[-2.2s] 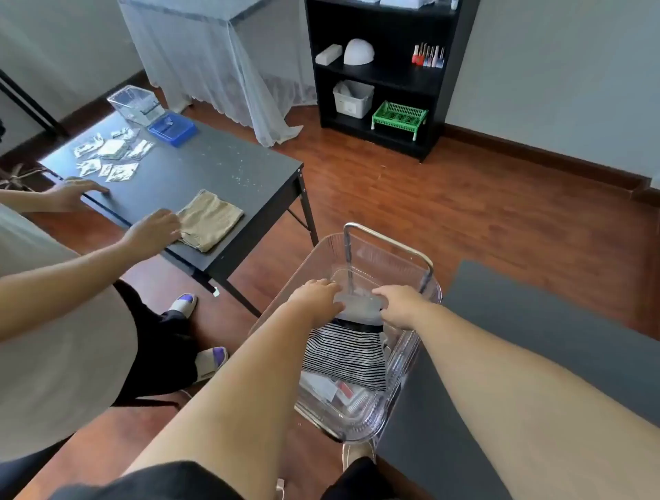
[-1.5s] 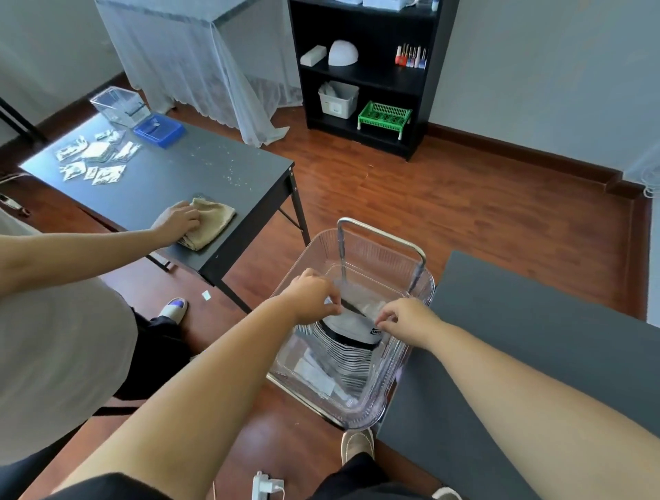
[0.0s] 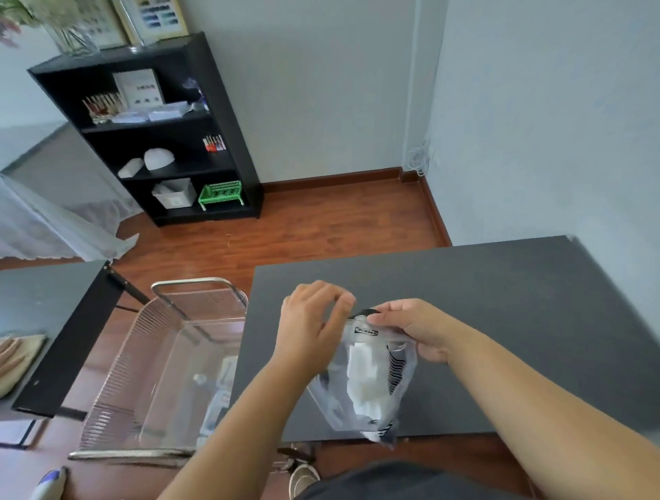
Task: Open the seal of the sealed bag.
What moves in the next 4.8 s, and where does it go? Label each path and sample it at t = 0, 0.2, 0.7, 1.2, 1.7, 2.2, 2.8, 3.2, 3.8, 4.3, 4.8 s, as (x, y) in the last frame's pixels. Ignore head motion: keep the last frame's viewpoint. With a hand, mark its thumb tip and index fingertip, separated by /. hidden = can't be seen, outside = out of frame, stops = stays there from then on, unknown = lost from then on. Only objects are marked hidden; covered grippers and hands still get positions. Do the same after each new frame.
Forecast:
clear zip bag with black stripes: (366, 376) (376, 380) (379, 355) (396, 364) (396, 369) (389, 370) (393, 361) (405, 356) (408, 357) (397, 347) (388, 335)
left hand: (347, 292)/(351, 304) (357, 319)/(369, 319) (346, 315)/(349, 316) (369, 319)/(359, 324) (378, 322)/(381, 314) (355, 325)/(356, 321) (358, 310)/(355, 311) (379, 307)/(386, 303) (389, 314)/(392, 304) (380, 321)/(378, 313) (347, 301)/(358, 297)
right hand: (368, 324)/(363, 322) (371, 338)/(369, 329) (400, 341)/(403, 333) (385, 316)/(387, 304) (387, 326)/(387, 324) (395, 325)/(401, 324) (397, 323)/(409, 320) (404, 304)/(407, 304) (395, 321)/(403, 319) (401, 316)/(402, 315) (408, 316)/(406, 314)

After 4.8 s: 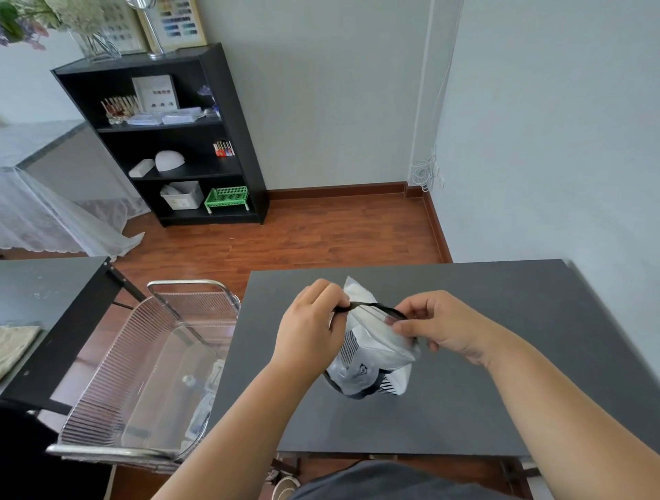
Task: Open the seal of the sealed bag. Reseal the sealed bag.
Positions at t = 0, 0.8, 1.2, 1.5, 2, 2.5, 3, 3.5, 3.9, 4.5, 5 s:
clear zip bag with black stripes: (369, 347) (383, 355) (394, 367) (384, 359) (370, 359) (370, 340) (389, 329) (365, 349) (360, 347) (354, 346) (353, 367)
left hand: (332, 311)/(341, 307) (351, 315)/(363, 306) (368, 331)/(370, 329) (349, 320)/(355, 319) (370, 322)/(370, 315) (372, 309)/(364, 291) (394, 350)/(383, 337) (359, 318)/(354, 295) (360, 293)/(358, 305) (339, 279)/(339, 295) (368, 307)/(365, 315)
right hand: (390, 330)/(388, 328) (387, 328)/(402, 329) (387, 347)/(403, 329) (383, 347)/(413, 340) (385, 329)/(379, 328) (396, 303)/(398, 307) (407, 296)/(414, 310) (390, 301)/(392, 296) (394, 313)/(392, 310) (395, 321)/(394, 322) (377, 289)/(376, 286)

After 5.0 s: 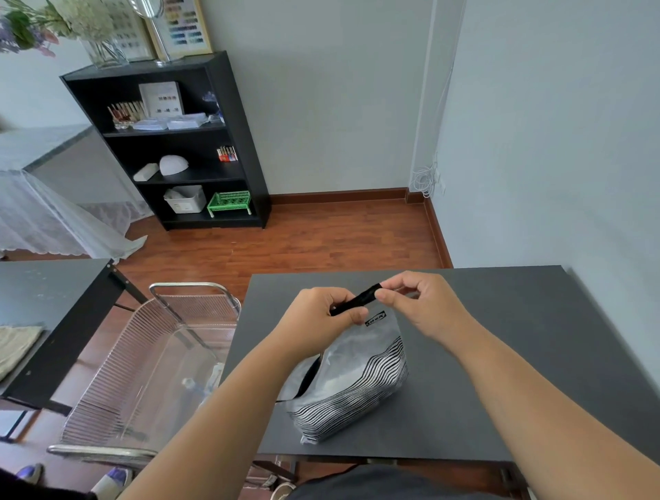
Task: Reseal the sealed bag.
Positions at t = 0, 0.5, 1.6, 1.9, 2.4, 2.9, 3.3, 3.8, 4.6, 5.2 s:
clear zip bag with black stripes: (351, 369) (360, 356) (361, 332) (363, 338) (364, 341) (340, 325) (360, 320) (361, 317) (357, 329) (348, 330)
left hand: (365, 310)/(362, 318) (316, 341)/(322, 318) (326, 309)/(327, 314) (343, 315)/(338, 311) (345, 306)/(341, 300) (288, 280)/(295, 281) (293, 286)/(274, 309) (297, 300)/(259, 317) (304, 300)/(298, 299) (301, 302)/(296, 303)
right hand: (374, 292)/(374, 290) (407, 282)/(405, 285) (364, 291)/(365, 290) (348, 284)/(344, 282) (347, 279)/(352, 281) (411, 327)/(417, 329) (422, 277)/(418, 278) (422, 280)/(420, 284) (408, 295)/(407, 294) (405, 307)/(399, 292)

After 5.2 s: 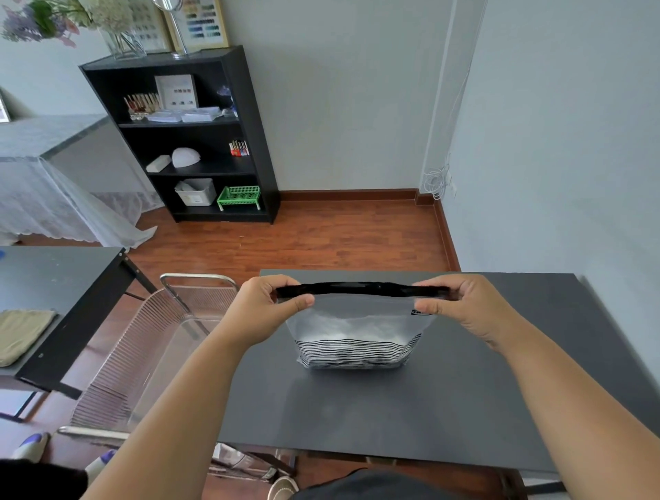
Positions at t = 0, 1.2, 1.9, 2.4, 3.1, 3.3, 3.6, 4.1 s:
clear zip bag with black stripes: (358, 328) (358, 335) (350, 328) (355, 323) (364, 326) (366, 329) (366, 326) (372, 319)
left hand: (312, 298)/(306, 298) (338, 309)/(330, 311) (336, 300)/(322, 304) (332, 296)/(317, 299) (308, 300)/(306, 304) (299, 304)/(298, 310) (299, 303)/(300, 305) (303, 298)/(306, 300)
right hand: (416, 308)/(411, 292) (393, 313)/(402, 312) (373, 298)/(381, 300) (361, 287)/(368, 289) (413, 299)/(414, 297) (423, 300)/(422, 302) (433, 300)/(430, 302) (441, 291)/(436, 290)

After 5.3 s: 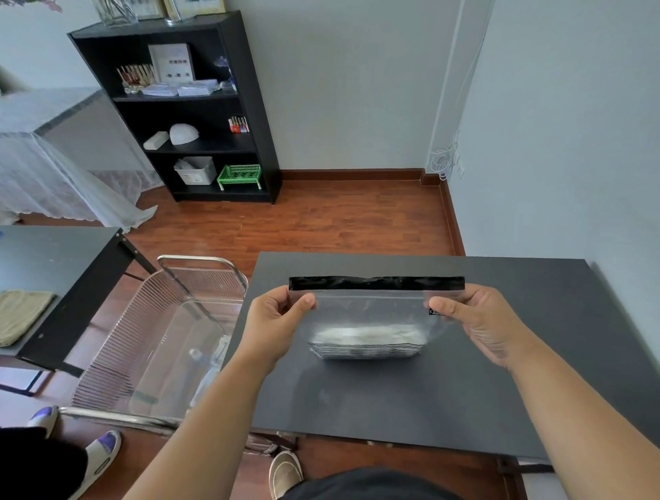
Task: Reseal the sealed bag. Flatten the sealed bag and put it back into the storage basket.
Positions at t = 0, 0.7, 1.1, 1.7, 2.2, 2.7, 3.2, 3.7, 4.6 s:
clear zip bag with black stripes: (371, 320) (368, 327) (365, 325) (358, 325) (355, 328) (350, 331) (365, 330) (368, 327) (374, 350)
left hand: (310, 297)/(315, 303) (353, 296)/(338, 296) (355, 303)/(338, 305) (365, 296)/(345, 294) (372, 295)/(356, 294) (375, 301)/(367, 302) (397, 295)/(385, 297) (350, 300)/(328, 304) (310, 284)/(305, 281)
right hand: (435, 308)/(426, 293) (415, 307)/(411, 301) (414, 301)/(421, 306) (421, 298)/(416, 289) (402, 304)/(396, 286) (396, 306)/(392, 290) (401, 297)/(399, 286) (444, 291)/(429, 292) (432, 279)/(423, 281)

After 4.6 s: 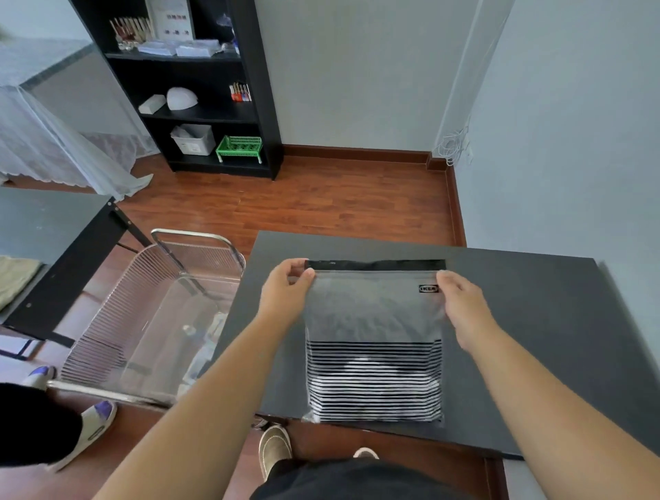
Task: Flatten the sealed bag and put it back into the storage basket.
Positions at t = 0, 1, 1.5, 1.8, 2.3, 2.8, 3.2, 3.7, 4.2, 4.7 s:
clear zip bag with black stripes: (374, 341) (365, 342) stops
left hand: (311, 270)/(307, 266) (355, 342)/(352, 312) (354, 341)/(352, 314) (339, 340)/(335, 312) (351, 316)/(350, 292) (350, 319)/(347, 295) (329, 317)/(321, 291) (349, 310)/(345, 285) (345, 311)/(335, 284) (327, 306)/(318, 280)
right hand: (440, 272)/(429, 273) (373, 345)/(375, 314) (373, 344)/(379, 314) (389, 345)/(403, 314) (370, 319)/(376, 291) (368, 319)/(374, 294) (402, 312)/(410, 292) (360, 306)/(361, 283) (384, 308)/(380, 285) (382, 300)/(389, 277)

